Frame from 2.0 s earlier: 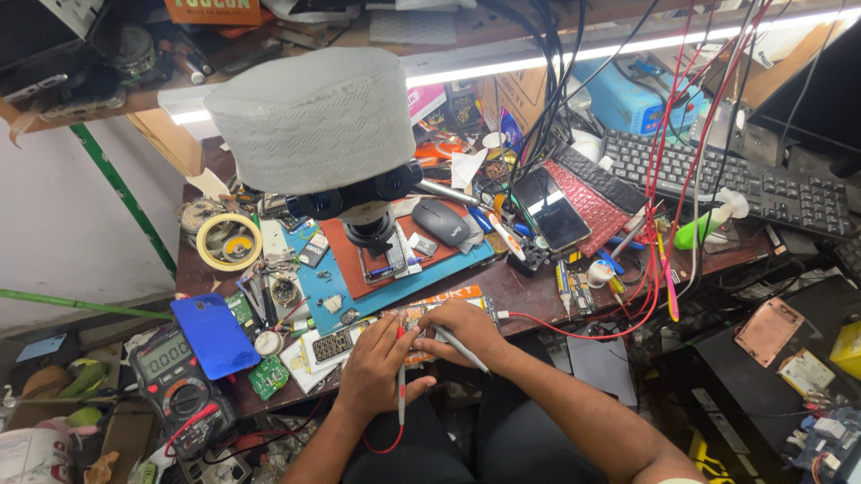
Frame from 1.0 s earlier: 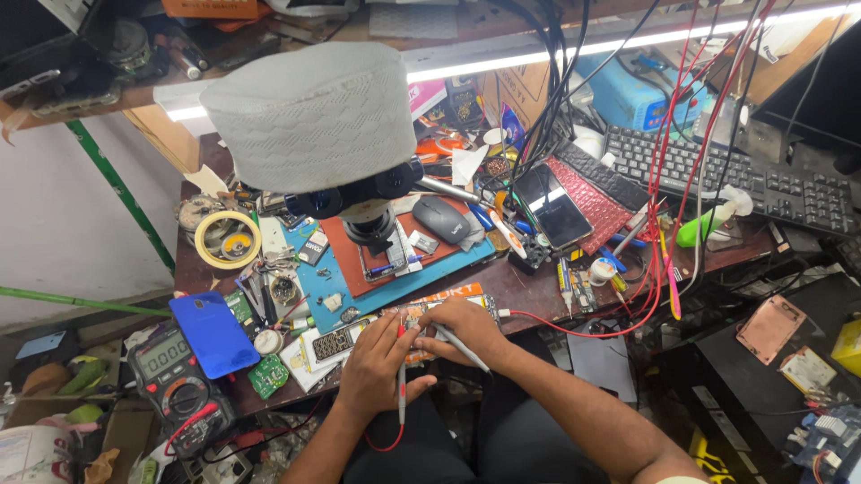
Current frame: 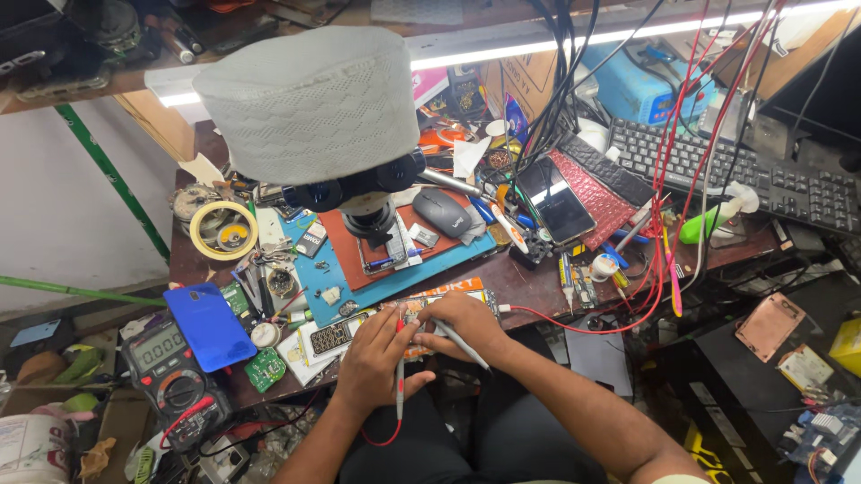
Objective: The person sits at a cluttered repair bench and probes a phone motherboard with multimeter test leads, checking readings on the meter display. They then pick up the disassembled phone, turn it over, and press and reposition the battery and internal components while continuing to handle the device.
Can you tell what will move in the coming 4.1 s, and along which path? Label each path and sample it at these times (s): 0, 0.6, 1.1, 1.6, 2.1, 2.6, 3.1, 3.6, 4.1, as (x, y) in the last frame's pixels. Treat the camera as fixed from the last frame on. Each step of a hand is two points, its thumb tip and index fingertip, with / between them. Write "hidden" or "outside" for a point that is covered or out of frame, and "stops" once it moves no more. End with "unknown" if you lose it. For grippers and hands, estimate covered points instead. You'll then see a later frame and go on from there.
grey multimeter probe with red lead: (400, 372) (400, 369) (389, 375) (392, 382) (399, 378) (437, 459) outside outside outside
grey multimeter probe with black lead: (460, 343) (460, 344) (474, 342) (490, 322) (464, 397) (473, 431) (457, 472) outside hidden
realme phone with exposed battery: (444, 311) (444, 311) (444, 311) (444, 311) (444, 311) (444, 311) (448, 336) (485, 329) (478, 362)
left hand: (436, 375)/(414, 319) (431, 364)/(410, 318) (412, 370)/(400, 313) (405, 370)/(397, 312) (419, 370)/(408, 328) (477, 430)/(457, 402) outside/(402, 482) outside (478, 430)/(465, 386)
right hand: (418, 341)/(423, 323) (418, 344)/(425, 325) (430, 333)/(435, 320) (463, 300)/(469, 298) (435, 386)/(427, 374) (439, 414)/(434, 397) (469, 352)/(462, 320) (516, 334)/(489, 318) (542, 364)/(498, 361)

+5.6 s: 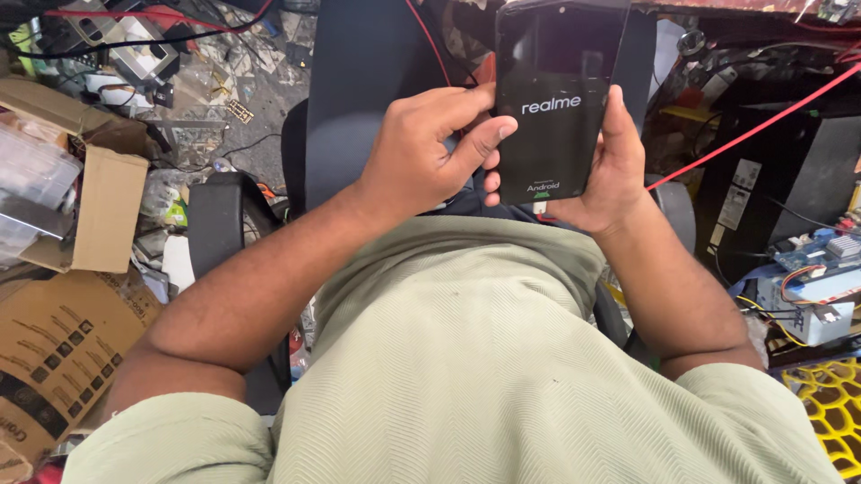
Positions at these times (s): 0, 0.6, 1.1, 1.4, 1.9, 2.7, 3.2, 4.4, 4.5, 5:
realme phone with exposed battery: (554, 101) (555, 101) (529, 104) (403, 129) (415, 118) (379, 102) (442, 101) (492, 126) stops
left hand: (509, 125)/(514, 100) (508, 128)/(511, 104) (489, 134)/(483, 108) (402, 114)/(399, 105) (399, 101)/(401, 87) (374, 115)/(391, 107) (449, 159)/(453, 67) (482, 190)/(490, 82) (484, 191)/(490, 83) (483, 201)/(491, 100)
right hand: (623, 84)/(509, 113) (628, 86)/(511, 114) (595, 91)/(487, 121) (471, 135)/(416, 131) (491, 116)/(423, 122) (451, 144)/(414, 127) (484, 153)/(474, 121) (494, 194)/(558, 111) (496, 194)/(557, 115) (497, 203)/(562, 137)

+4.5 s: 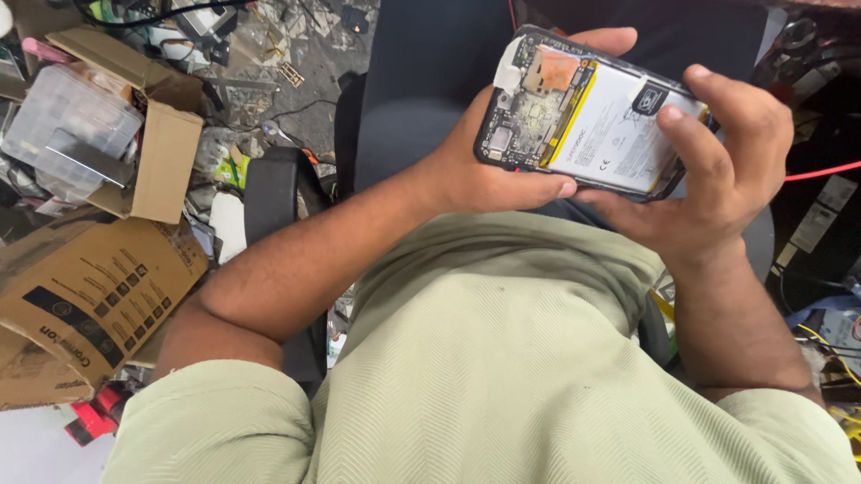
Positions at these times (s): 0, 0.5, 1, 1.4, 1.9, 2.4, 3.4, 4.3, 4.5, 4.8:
realme phone with exposed battery: (589, 116) (588, 121) (583, 123) (583, 116) (587, 115) (589, 124) (595, 121) (579, 67) stops
red charging cable: (821, 172) (821, 172) (821, 172) (821, 172) (821, 172) (821, 172) (821, 172) (848, 118) (845, 118) (840, 118)
left hand: (566, 184)/(596, 69) (564, 194)/(597, 88) (560, 195)/(590, 88) (557, 190)/(593, 84) (562, 186)/(604, 89) (560, 190)/(605, 98) (560, 188)/(612, 90) (535, 141)/(558, 50) (537, 149)/(559, 33) (535, 145)/(557, 35)
right hand: (576, 189)/(668, 111) (575, 197)/(668, 136) (572, 200)/(669, 142) (569, 195)/(669, 129) (575, 186)/(672, 128) (577, 189)/(677, 139) (577, 192)/(684, 133) (690, 140)/(717, 121) (695, 150)/(722, 125) (686, 149)/(712, 127)

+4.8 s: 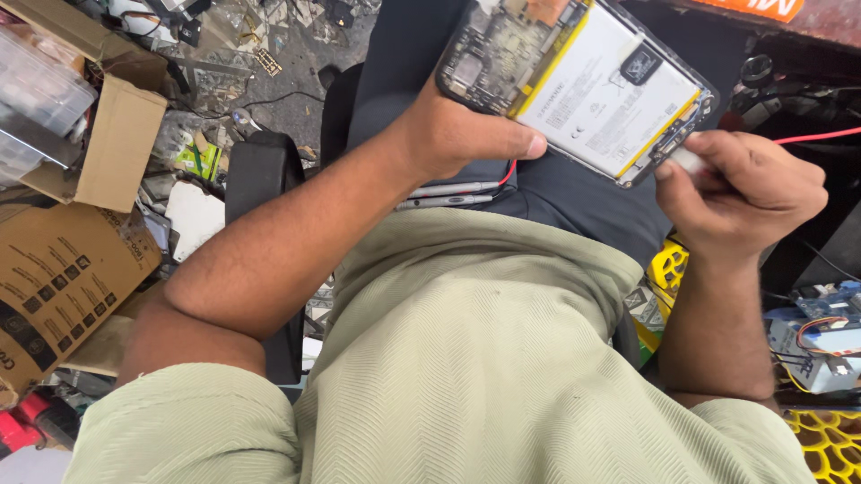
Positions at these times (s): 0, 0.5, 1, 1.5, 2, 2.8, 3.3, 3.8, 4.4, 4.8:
realme phone with exposed battery: (576, 74) (566, 63) (562, 71) (571, 166) (583, 176) (615, 142) (618, 138) (611, 133) (597, 139) (597, 135)
red charging cable: (811, 137) (802, 145) (801, 152) (783, 114) stops
left hand: (531, 145)/(558, 37) (528, 137)/(532, 44) (528, 145)/(534, 52) (539, 224)/(619, 123) (533, 256)/(608, 138) (574, 209)/(602, 138) (575, 202)/(603, 140) (575, 198)/(601, 136) (567, 194)/(603, 113) (570, 193)/(606, 112)
right hand: (667, 160)/(691, 139) (628, 149)/(652, 158) (639, 133)/(665, 111) (652, 223)/(672, 113) (651, 210)/(696, 97) (600, 210)/(762, 110) (595, 203)/(711, 103) (596, 194)/(695, 99) (601, 188)/(690, 93) (603, 187)/(680, 92)

